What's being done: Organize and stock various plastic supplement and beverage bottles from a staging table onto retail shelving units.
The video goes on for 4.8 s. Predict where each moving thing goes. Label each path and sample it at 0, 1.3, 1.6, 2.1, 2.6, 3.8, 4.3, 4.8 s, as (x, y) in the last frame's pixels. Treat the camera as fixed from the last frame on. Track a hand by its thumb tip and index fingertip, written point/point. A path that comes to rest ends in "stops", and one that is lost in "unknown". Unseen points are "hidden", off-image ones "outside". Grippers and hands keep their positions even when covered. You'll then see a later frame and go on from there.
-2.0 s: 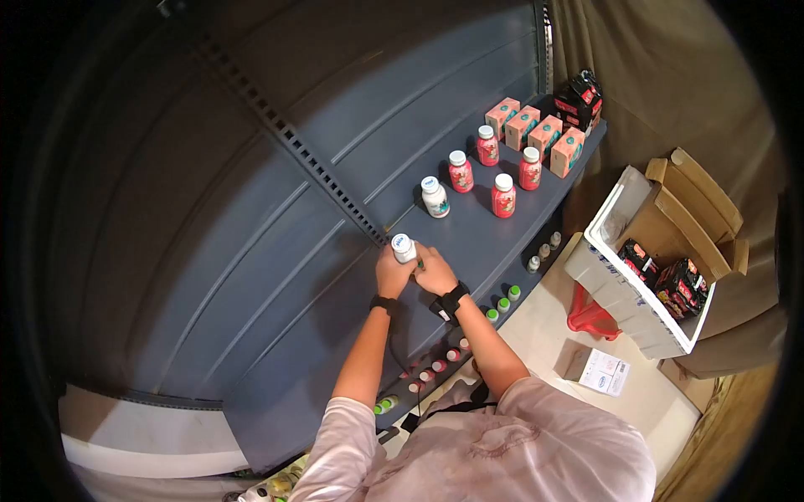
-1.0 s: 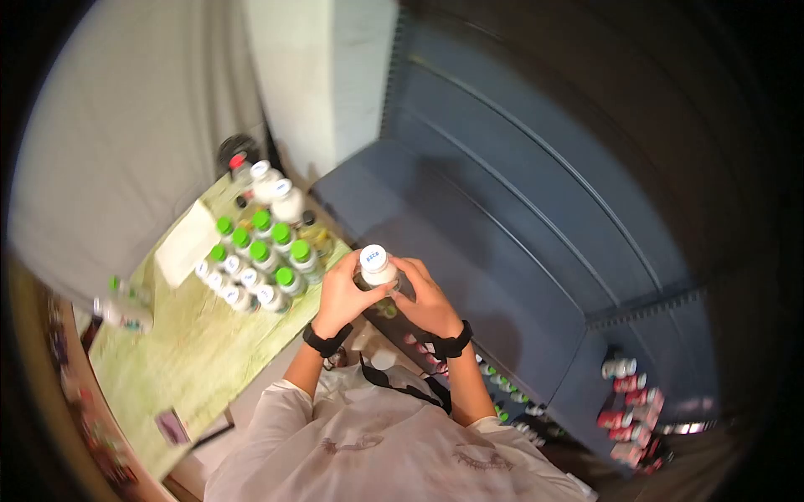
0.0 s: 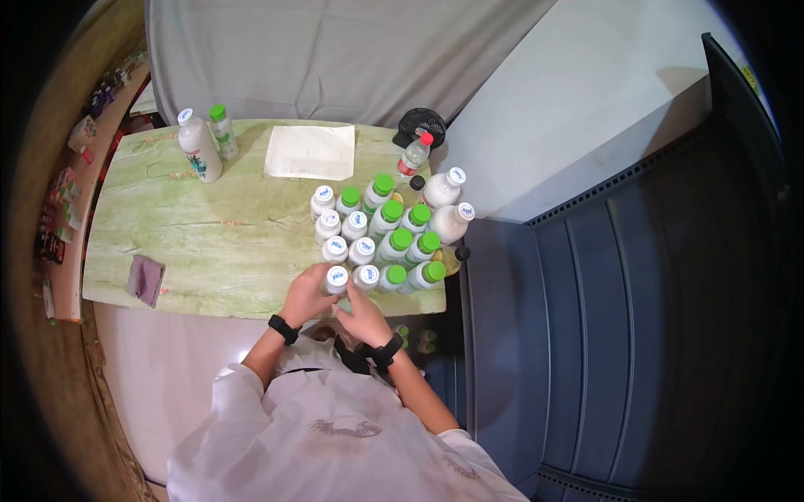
small white drink bottle: outside outside outside outside outside outside outside (543, 412)
left hand: (338, 295)/(333, 267) (405, 284)/(408, 246) (493, 342)/(502, 328) (553, 450)/(558, 446) outside outside outside/(543, 501) (535, 428)/(549, 401)
right hand: (334, 308)/(348, 274) (422, 336)/(433, 314) (490, 373)/(503, 359) (547, 455)/(554, 447) outside outside outside (524, 424)/(549, 408)

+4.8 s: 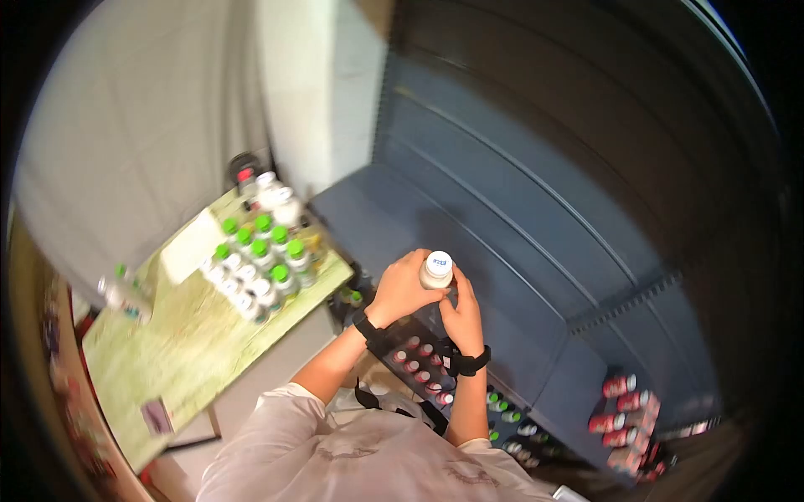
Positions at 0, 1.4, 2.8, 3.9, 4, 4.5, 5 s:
small white drink bottle: (436, 271) (208, 304) (201, 285) stops
left hand: (445, 290)/(433, 259) (217, 308)/(204, 299) (244, 251)/(242, 238) (560, 391)/(566, 387) (579, 401)/(584, 398) (596, 426)/(605, 416) (601, 429)/(611, 413)
right hand: (442, 295)/(451, 265) (236, 320)/(228, 304) (339, 302)/(342, 284) (604, 420)/(612, 415) (610, 427)/(619, 424) (606, 434)/(618, 432) (602, 435)/(618, 428)

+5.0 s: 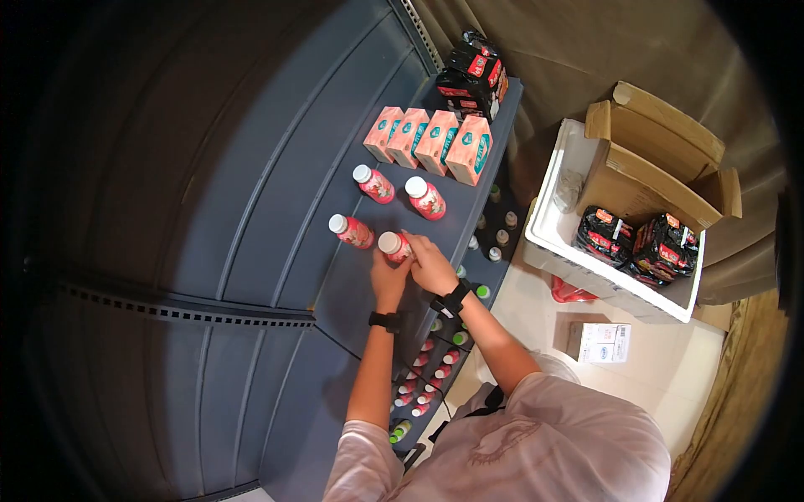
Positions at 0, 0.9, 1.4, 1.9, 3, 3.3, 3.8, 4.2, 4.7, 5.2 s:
pink bottle with white cap: (396, 247) (301, 407) outside outside outside stops
left hand: (412, 255)/(388, 242) (313, 416)/(291, 410) outside outside outside outside outside outside (329, 484)/(322, 477) (339, 375)/(333, 363)
right hand: (417, 261)/(405, 231) (320, 395)/(307, 389) outside outside outside outside outside outside (307, 445)/(298, 432) (391, 297)/(388, 272)

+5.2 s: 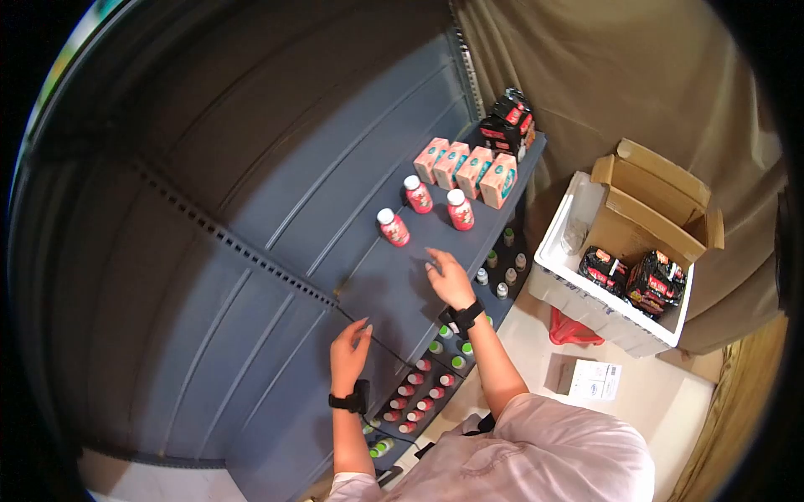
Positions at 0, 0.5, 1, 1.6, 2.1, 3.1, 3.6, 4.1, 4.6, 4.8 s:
pink bottle with white cap: (460, 211) (459, 207) (453, 209) (425, 238) (323, 351) outside outside outside stops
left hand: (369, 331)/(364, 322) (447, 240)/(439, 228) (463, 221)/(452, 209) (431, 247)/(418, 236) (335, 362)/(314, 359) outside outside outside outside outside
right hand: (429, 267)/(429, 249) (457, 215)/(469, 195) (456, 215)/(463, 195) (424, 246)/(431, 221) (319, 373)/(317, 341) outside outside outside outside outside

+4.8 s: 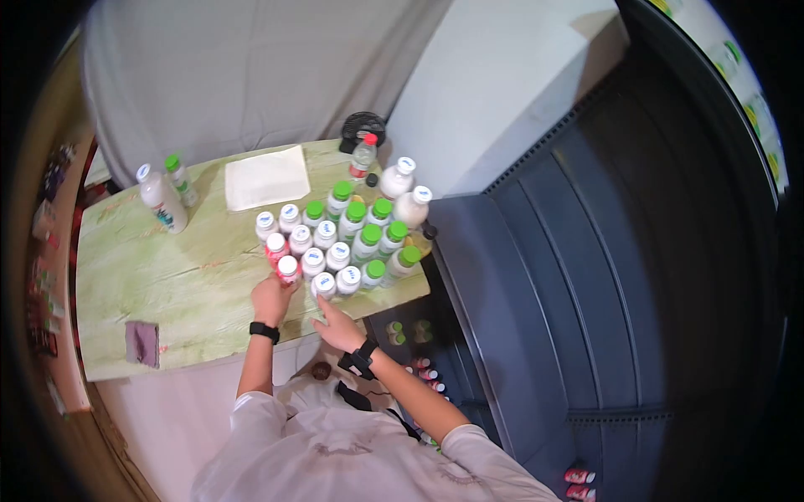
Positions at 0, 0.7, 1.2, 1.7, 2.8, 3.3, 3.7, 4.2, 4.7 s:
pink bottle with white cap: (579, 492) (579, 492) (579, 492) (579, 492) (586, 490) (580, 493) (569, 484) (565, 426) (480, 369)
left hand: (298, 288)/(278, 284) (483, 349)/(479, 333) (555, 450)/(554, 442) (575, 479)/(576, 475) (580, 490)/(589, 486) (572, 493)/(581, 490) (558, 487)/(570, 477) (551, 430)/(564, 412) (469, 381)/(468, 353)
right hand: (310, 320)/(319, 294) (496, 369)/(500, 356) (570, 451)/(573, 446) (576, 489)/(578, 487) (581, 489)/(587, 494) (573, 492)/(582, 494) (564, 484)/(570, 487) (553, 426)/(567, 424) (465, 377)/(486, 360)

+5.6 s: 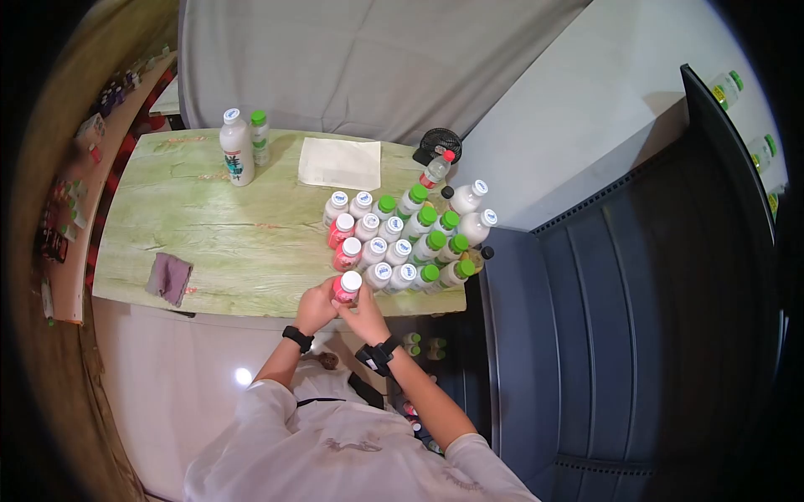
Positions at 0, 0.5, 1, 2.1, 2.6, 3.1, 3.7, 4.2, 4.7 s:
pink bottle with white cap: (347, 289) (356, 276) (362, 276) (383, 305) hidden hidden hidden hidden hidden
left hand: (349, 302)/(341, 277) (356, 296)/(343, 270) (360, 299)/(337, 282) (448, 352)/(433, 342) (529, 445)/(526, 437) outside/(553, 500) outside outside outside
right hand: (336, 302)/(352, 278) (347, 306)/(363, 278) (382, 326)/(387, 313) (512, 389)/(514, 381) (553, 484)/(555, 479) outside outside outside outside

